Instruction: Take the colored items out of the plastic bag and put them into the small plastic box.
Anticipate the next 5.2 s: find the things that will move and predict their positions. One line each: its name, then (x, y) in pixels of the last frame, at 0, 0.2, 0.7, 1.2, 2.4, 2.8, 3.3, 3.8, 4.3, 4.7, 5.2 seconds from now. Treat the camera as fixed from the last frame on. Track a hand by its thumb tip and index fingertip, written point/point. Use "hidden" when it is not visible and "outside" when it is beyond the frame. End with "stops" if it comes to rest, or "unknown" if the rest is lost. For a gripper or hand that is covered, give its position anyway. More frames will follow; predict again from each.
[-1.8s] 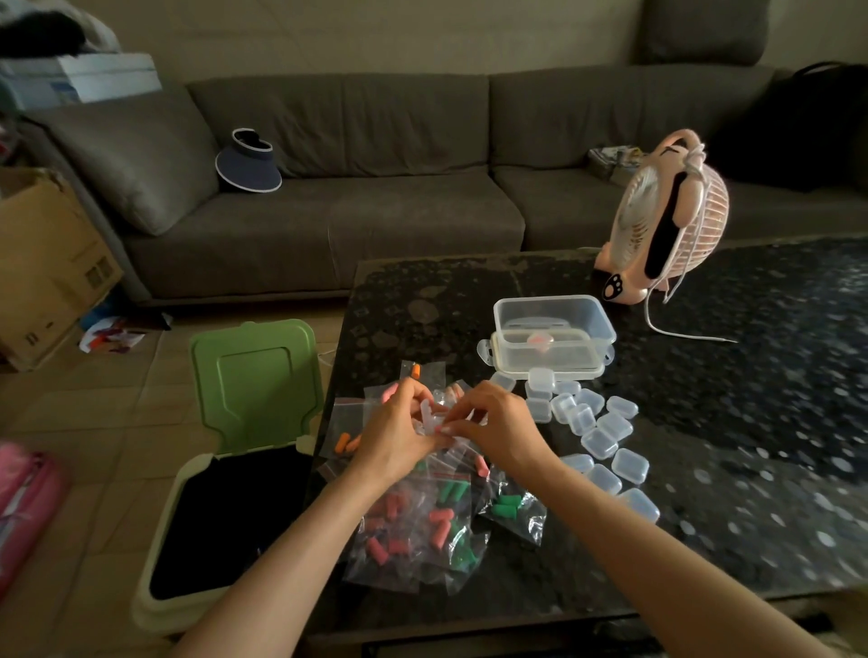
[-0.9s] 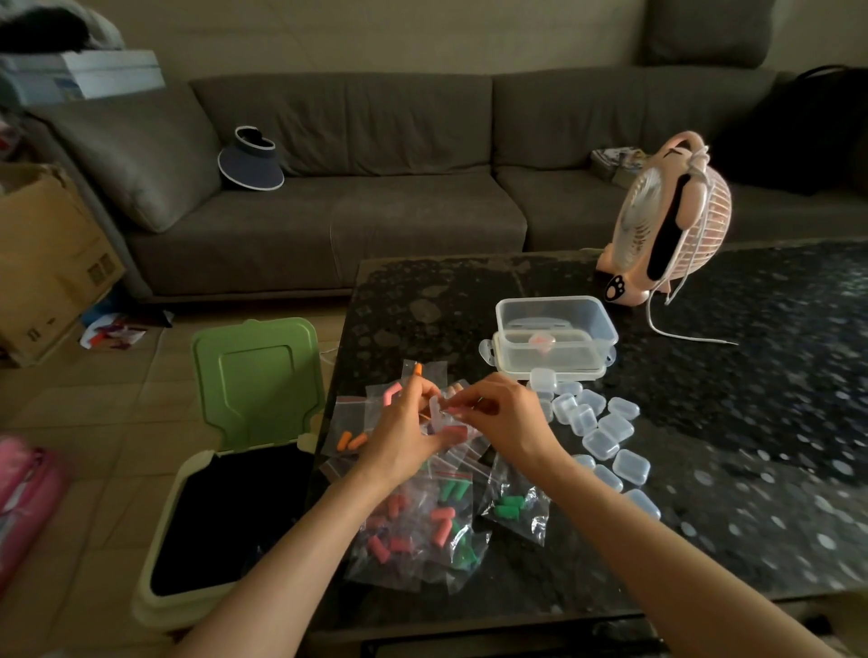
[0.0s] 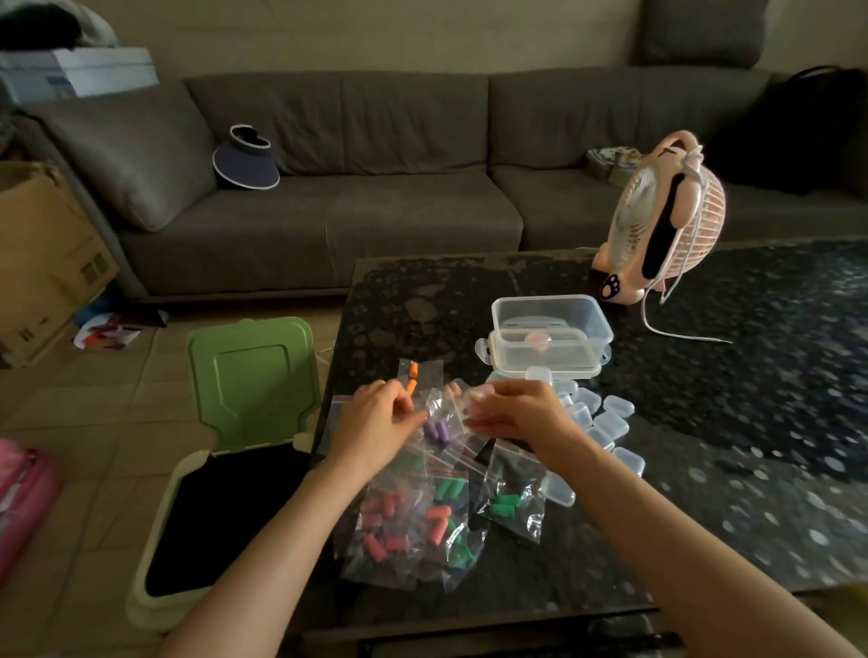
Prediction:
small clear plastic box: (477, 400) (499, 391) (526, 336) (504, 330) stops
empty clear zip bag: (441, 461) (441, 461) (439, 420) (343, 369) hidden hidden hidden hidden hidden hidden hidden
clear zip bag for purple earplugs: (441, 423) (441, 423) (441, 423) (441, 423) (440, 431) (444, 431) (445, 381) (448, 411) (441, 426) (445, 442) (461, 450)
pair of purple earplugs: (437, 431) (437, 431) (437, 431) (437, 431) (434, 433) (440, 435) (440, 389) (443, 417) (439, 440) (439, 453) (455, 468)
left hand: (430, 415)/(414, 408) (430, 502)/(411, 453) (432, 395)/(434, 396) (331, 373)/(324, 374) (427, 445)/(418, 422) (435, 446)/(440, 430) (415, 426)/(425, 398) (431, 393)/(433, 392) (443, 402)/(443, 410) (465, 425)/(430, 425) (466, 426)/(443, 433)
right hand: (473, 405)/(471, 401) (492, 391)/(495, 388) (532, 352)/(541, 337) (520, 399)/(514, 389) (471, 426)/(462, 394) (472, 435)/(455, 412) (472, 410)/(461, 381) (501, 416)/(474, 386) (463, 414)/(458, 391) (467, 430)/(462, 414) (474, 427)/(479, 421)

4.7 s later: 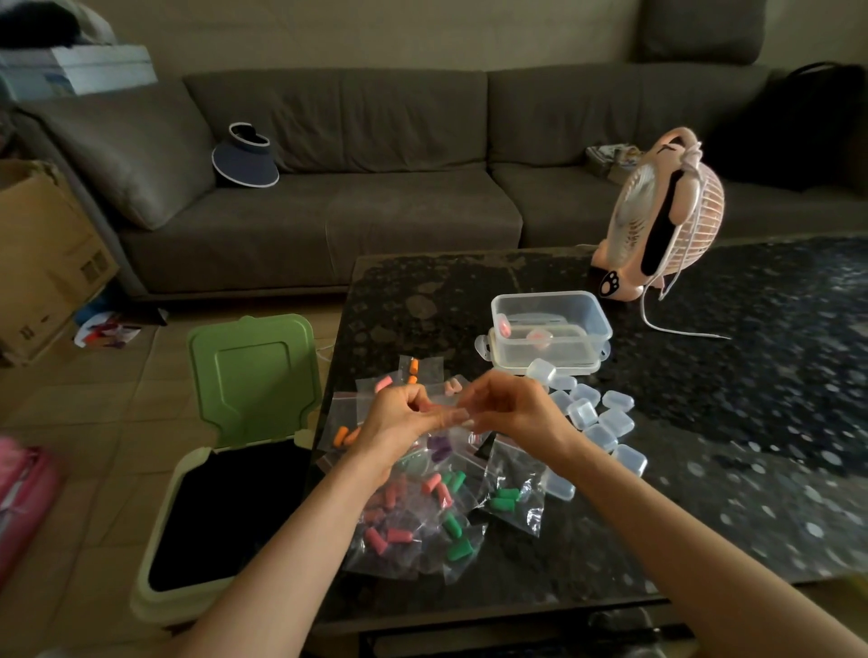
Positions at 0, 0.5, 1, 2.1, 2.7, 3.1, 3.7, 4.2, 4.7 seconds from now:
clear zip bag for purple earplugs: (445, 436) (461, 443) (461, 444) (465, 440) (460, 425) (465, 423) (467, 421) (449, 418) (382, 471)
pair of purple earplugs: (439, 448) (455, 462) (459, 460) (463, 457) (470, 441) (469, 431) (454, 439) (459, 447) (459, 447)
left hand: (465, 420)/(431, 421) (465, 421)/(443, 428) (476, 422)/(466, 404) (463, 408)/(459, 408) (425, 395)/(419, 407) (429, 412)/(431, 420) (445, 412)/(445, 429) (444, 386)/(437, 398) (383, 425)/(383, 414)
right hand: (466, 426)/(462, 409) (474, 422)/(479, 416) (483, 416)/(489, 416) (475, 400)/(475, 421) (508, 444)/(501, 427) (511, 438)/(487, 420) (491, 410)/(493, 407) (521, 371)/(521, 383) (523, 414)/(522, 383)

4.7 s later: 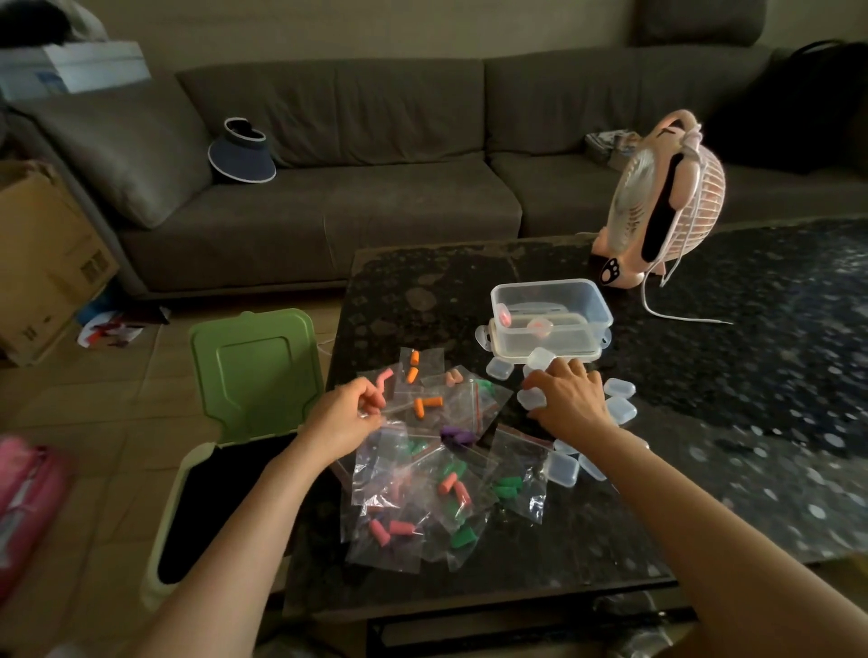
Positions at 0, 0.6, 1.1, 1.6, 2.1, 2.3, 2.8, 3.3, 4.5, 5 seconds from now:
pair of purple earplugs: (457, 436) (457, 436) (457, 436) (457, 436) (452, 436) (448, 435) (441, 400) (441, 409) (459, 398) (521, 335)
small clear plastic box: (532, 397) (456, 398) (455, 394) (446, 392) (409, 390) (412, 393) (428, 401) (428, 401) (457, 391) (522, 335)
left hand: (385, 417)/(384, 406) (467, 393)/(461, 385) (472, 401)/(458, 388) (452, 390)/(429, 383) (423, 400)/(395, 376) (427, 401)/(398, 376) (445, 423)/(420, 389) (444, 414)/(416, 387) (456, 392)/(441, 369) (426, 388)/(423, 381)
right hand: (524, 403)/(522, 373) (448, 419)/(446, 376) (447, 421)/(445, 378) (458, 413)/(457, 374) (457, 430)/(467, 424) (451, 434)/(459, 427) (448, 405)/(457, 398) (444, 409)/(450, 394) (461, 384)/(457, 381) (526, 334)/(524, 331)

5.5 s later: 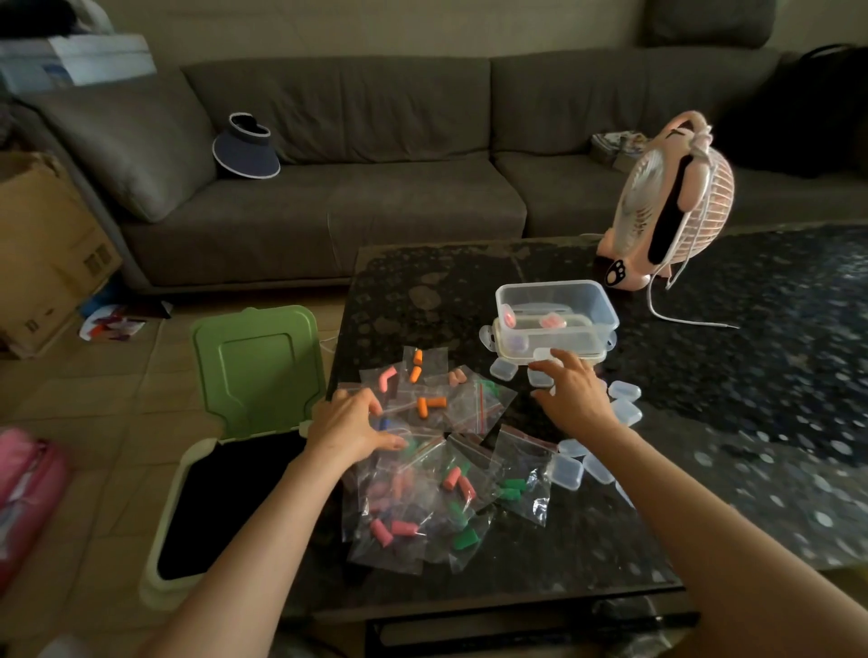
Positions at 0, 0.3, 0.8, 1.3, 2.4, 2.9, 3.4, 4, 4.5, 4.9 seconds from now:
clear zip bag for purple earplugs: (387, 465) (388, 466) (319, 403) (221, 471) hidden hidden hidden hidden hidden hidden
clear zip bag for orange earplugs: (437, 407) (437, 407) (437, 407) (437, 407) (456, 408) (469, 411) (458, 428) (449, 436) (465, 429) (478, 430)
pair of orange earplugs: (430, 404) (430, 404) (430, 404) (430, 404) hidden (472, 430) (458, 447) (443, 447) (460, 453) (488, 457)
left hand: (407, 443)/(378, 414) (399, 443)/(388, 427) (292, 373)/(284, 375) (203, 476)/(197, 482) (460, 398)/(451, 374) (452, 392)/(450, 379) (465, 400)/(453, 401) (464, 404)/(445, 393) (460, 407)/(450, 406) (468, 394)/(467, 396)
right hand: (538, 392)/(531, 362) (542, 386)/(531, 361) (515, 390)/(500, 386) (481, 419)/(470, 396) (474, 408)/(452, 394) (468, 381)/(468, 382) (468, 402)/(463, 391) (466, 409)/(462, 402) (474, 394)/(476, 391) (470, 391)/(474, 391)

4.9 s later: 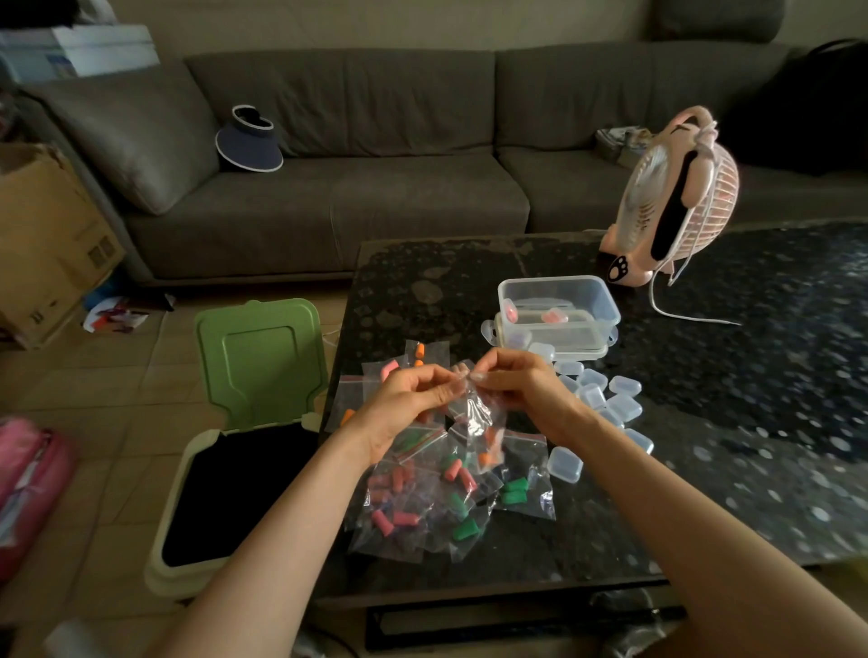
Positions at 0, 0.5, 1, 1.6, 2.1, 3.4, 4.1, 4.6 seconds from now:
clear zip bag for orange earplugs: (479, 422) (478, 426) (473, 415) (463, 399) (465, 398) (350, 378) (303, 398) (403, 418)
pair of orange earplugs: (488, 449) (488, 454) (481, 438) (488, 395) (453, 414) (446, 420) stops
small clear plastic box: hidden hidden hidden hidden hidden (562, 389) (534, 402) (496, 402)
left hand: (469, 387)/(468, 388) (459, 403)/(460, 406) (452, 392)/(450, 395) (428, 389)/(421, 377) (436, 401)/(443, 408) (316, 391)/(305, 378) (277, 407)/(269, 399) (381, 406)/(385, 400)
right hand: (471, 383)/(475, 384) (473, 383)/(467, 379) (482, 369)/(472, 363) (514, 412)/(492, 393) (495, 381)/(498, 381) (572, 403)/(575, 377) (523, 405)/(527, 388) (481, 403)/(486, 391)

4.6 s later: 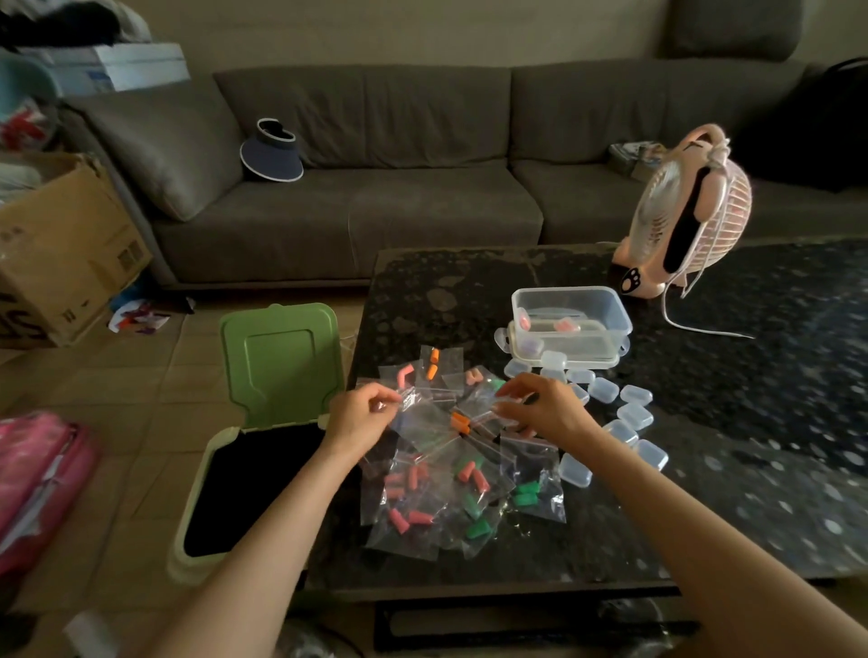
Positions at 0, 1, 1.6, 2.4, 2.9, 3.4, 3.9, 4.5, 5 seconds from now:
pair of orange earplugs: (461, 423) hidden (459, 423) (476, 395) (448, 396) (459, 403) (450, 392) (452, 396) (490, 383)
small clear plastic box: (509, 407) (455, 408) (419, 378) (434, 399) (436, 392) (446, 394) (444, 389) (453, 392) (490, 380)
left hand: (397, 407)/(401, 401) (474, 426)/(456, 396) (430, 388)/(419, 373) (456, 417)/(424, 384) (458, 412)/(439, 386) (464, 416)/(444, 386) (462, 411)/(444, 378) (461, 410)/(448, 383) (437, 389)/(430, 383)
right hand: (494, 407)/(499, 396) (451, 404)/(448, 403) (454, 425)/(451, 409) (474, 395)/(475, 385) (454, 401)/(447, 389) (471, 382)/(457, 364) (456, 401)/(461, 390) (461, 362)/(470, 375) (484, 374)/(484, 369)

